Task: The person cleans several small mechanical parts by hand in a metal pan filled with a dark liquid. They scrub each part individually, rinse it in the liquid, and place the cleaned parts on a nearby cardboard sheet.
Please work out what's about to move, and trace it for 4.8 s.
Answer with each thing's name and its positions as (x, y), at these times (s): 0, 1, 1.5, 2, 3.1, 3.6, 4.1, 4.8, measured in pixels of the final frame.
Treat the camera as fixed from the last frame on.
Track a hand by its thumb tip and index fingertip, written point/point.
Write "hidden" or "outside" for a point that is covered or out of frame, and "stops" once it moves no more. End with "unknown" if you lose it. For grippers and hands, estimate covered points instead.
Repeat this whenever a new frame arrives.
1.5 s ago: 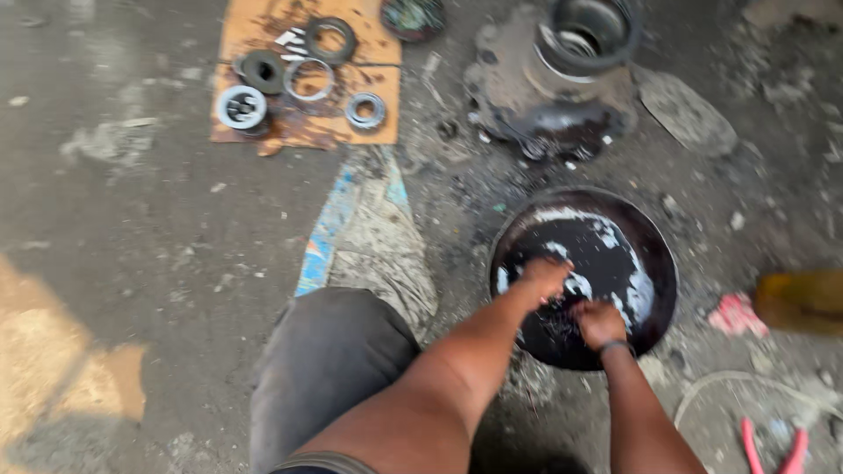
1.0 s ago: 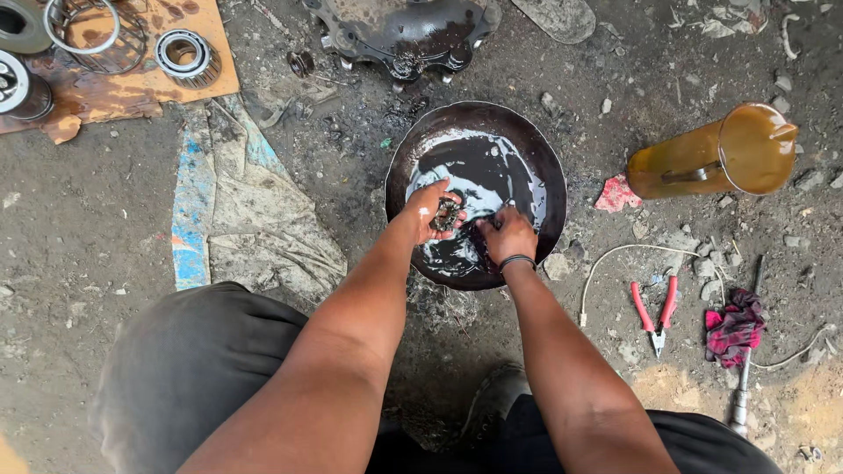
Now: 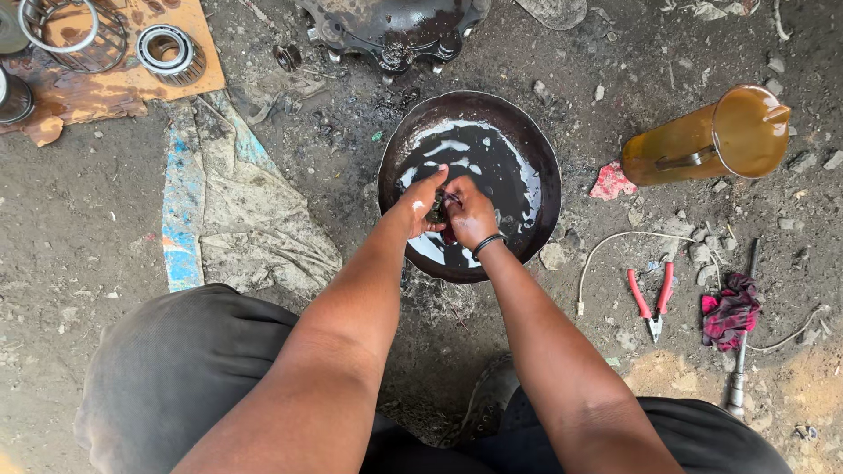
small notched metal castle nut: (437, 207) (449, 207) (449, 200) (446, 202) (450, 197) (451, 191) (432, 188) (430, 201)
small soaked maroon rag: (450, 217) (452, 236) (450, 221) (452, 232) (451, 226) (450, 228) (446, 228) (478, 217)
left hand: (444, 166)/(449, 186) (458, 172)/(465, 188) (455, 166)/(461, 186) (449, 174)/(455, 180) (457, 184)/(465, 175) (460, 180)/(455, 170) (441, 169)/(429, 167) (423, 178)/(436, 186)
right hand: (450, 202)/(452, 194) (462, 195)/(460, 191) (456, 199)/(454, 195) (451, 192)/(448, 191) (460, 199)/(457, 194) (456, 201)/(461, 197) (463, 201)/(468, 200) (469, 247)/(470, 217)

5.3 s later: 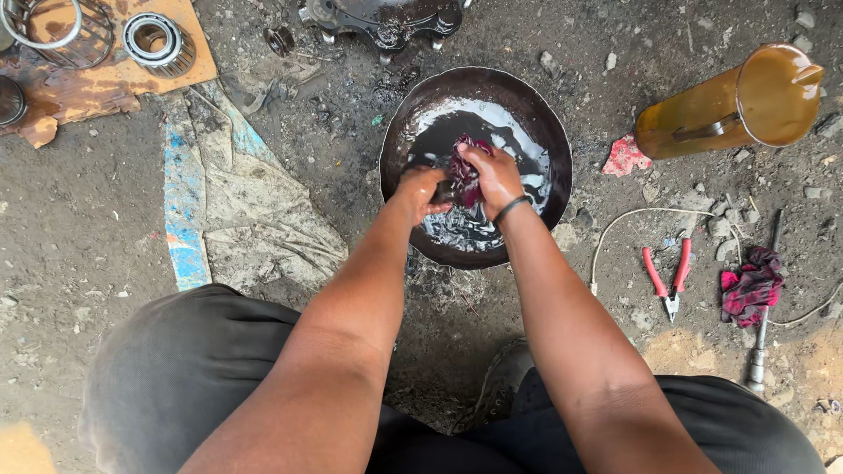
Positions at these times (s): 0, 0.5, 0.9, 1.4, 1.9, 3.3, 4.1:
small notched metal castle nut: (441, 192) (445, 186) (463, 183) (464, 171) (469, 162) (468, 165) (475, 150)
small soaked maroon rag: (466, 170) (523, 188) stops
left hand: (449, 170)/(445, 176) (438, 157)/(444, 175) (432, 163)/(422, 171) (438, 187)/(425, 176) (438, 200)/(434, 169) (444, 201)/(436, 165) (448, 207)/(439, 166)
right hand: (465, 154)/(465, 156) (442, 211)/(455, 169) (458, 196)/(471, 159) (457, 185)/(477, 150) (461, 179)/(482, 144) (464, 178)/(472, 144) (469, 171)/(480, 138)

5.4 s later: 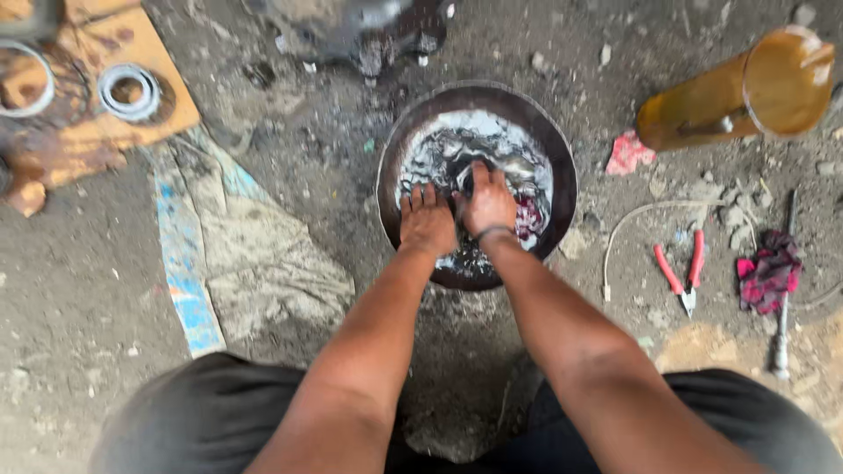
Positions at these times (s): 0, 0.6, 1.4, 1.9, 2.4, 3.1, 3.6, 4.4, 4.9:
small notched metal castle nut: (472, 178) (462, 178) (475, 175) (473, 168) (471, 166) (477, 180) (502, 181) (475, 194) (445, 202)
left hand: (445, 231)/(435, 190) (443, 225)/(433, 189) (443, 230)/(432, 188) (446, 231)/(436, 187) (444, 226)/(435, 185) (444, 229)/(437, 192) (472, 190)/(467, 173) (468, 174)/(464, 182) (444, 175)/(441, 184)
right hand: (457, 200)/(479, 165) (457, 205)/(469, 159) (462, 191)/(487, 163) (461, 181)/(482, 148) (462, 187)/(482, 152) (465, 191)/(477, 161) (526, 175)/(499, 175) (505, 207)/(513, 198) (455, 217)/(454, 204)

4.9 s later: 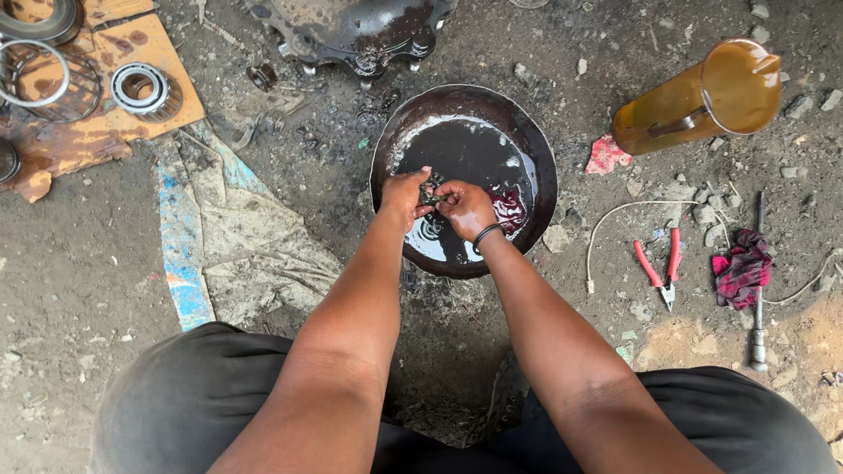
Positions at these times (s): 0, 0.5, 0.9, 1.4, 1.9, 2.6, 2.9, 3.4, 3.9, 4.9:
small soaked maroon rag: (508, 208) (508, 208) (508, 208) (508, 208) (508, 208) (508, 208) (508, 208) (455, 210) (454, 216) (415, 215)
left hand: (428, 169)/(425, 179) (438, 172)/(428, 183) (435, 169)/(420, 179) (421, 170)/(414, 181) (446, 180)/(441, 192) (416, 173)/(411, 184) (417, 180)/(414, 186) (423, 184)/(418, 189) (422, 182)/(413, 190) (428, 174)/(421, 181)
right hand: (439, 207)/(438, 196) (442, 207)/(441, 201) (443, 203)/(441, 201) (449, 199)/(448, 199) (652, 294)/(659, 293) (462, 173)/(469, 169) (435, 217)/(438, 197) (460, 222)/(472, 214) (446, 204)/(452, 206) (445, 203)/(445, 197)

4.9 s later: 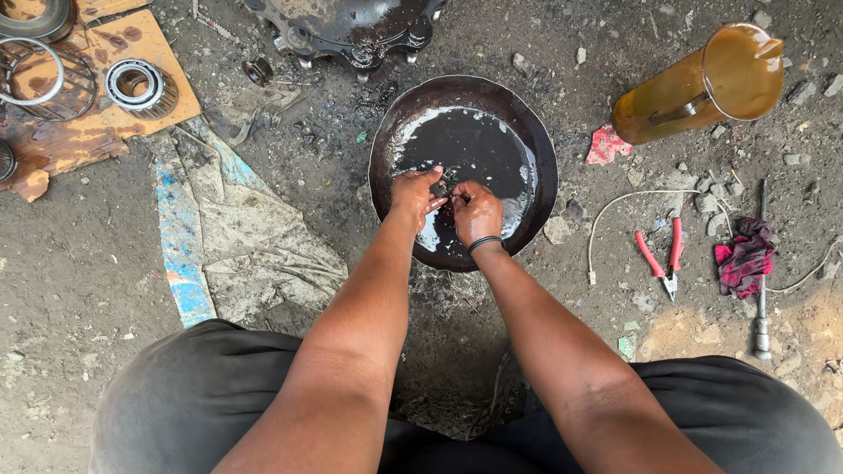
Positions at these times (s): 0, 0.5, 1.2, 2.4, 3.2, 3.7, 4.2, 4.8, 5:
small notched metal castle nut: (440, 187) (446, 185) (459, 182) (428, 181) (440, 188) (449, 188) (454, 183) stops
small soaked maroon rag: (447, 217) (448, 213) (456, 221) (477, 199) (450, 205) (465, 208) (470, 206) (468, 209) (478, 208)
left hand: (440, 168)/(433, 175) (448, 174)/(439, 175) (468, 192)/(458, 181) (428, 181)/(419, 173) (440, 190)/(433, 187) (451, 196)/(445, 185) (454, 195)/(447, 184) (461, 200)/(447, 184) (453, 196)/(442, 185)
right hand: (458, 198)/(458, 192) (460, 195)/(464, 193) (475, 196)/(479, 191) (458, 224)/(458, 212) (457, 200)/(459, 198) (465, 196)/(469, 192) (470, 194)/(471, 186) (466, 193)/(465, 192) (481, 192)/(478, 186)

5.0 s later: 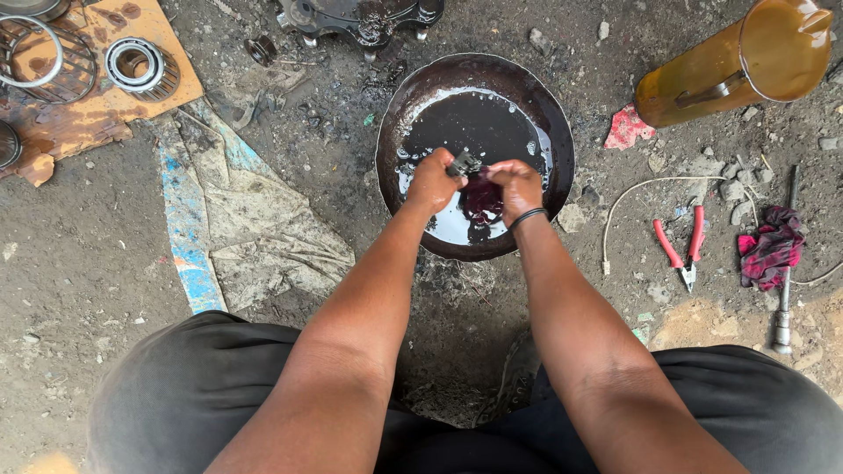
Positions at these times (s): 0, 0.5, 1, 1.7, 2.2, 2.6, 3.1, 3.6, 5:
small notched metal castle nut: (462, 165) (434, 162) (441, 167) (456, 170) (457, 169) (456, 170) (445, 167) (425, 178) (433, 187)
small soaked maroon rag: (482, 200) (492, 196) (466, 193) (466, 196) (469, 198) (473, 201) (471, 197) (476, 183) (465, 202)
left hand: (463, 182)/(452, 170) (435, 163)/(428, 155) (441, 169)/(436, 162) (454, 180)/(449, 169) (462, 187)/(451, 180) (460, 190)/(449, 182) (449, 178)/(443, 175) (424, 162)/(426, 162) (443, 163)/(433, 168)
right hand: (492, 178)/(489, 171) (463, 210)/(461, 203) (470, 190)/(467, 189) (472, 179)/(474, 172) (474, 176)/(473, 173) (475, 176)/(475, 169) (478, 179)/(479, 175) (470, 201)/(474, 176) (466, 210)/(470, 192)

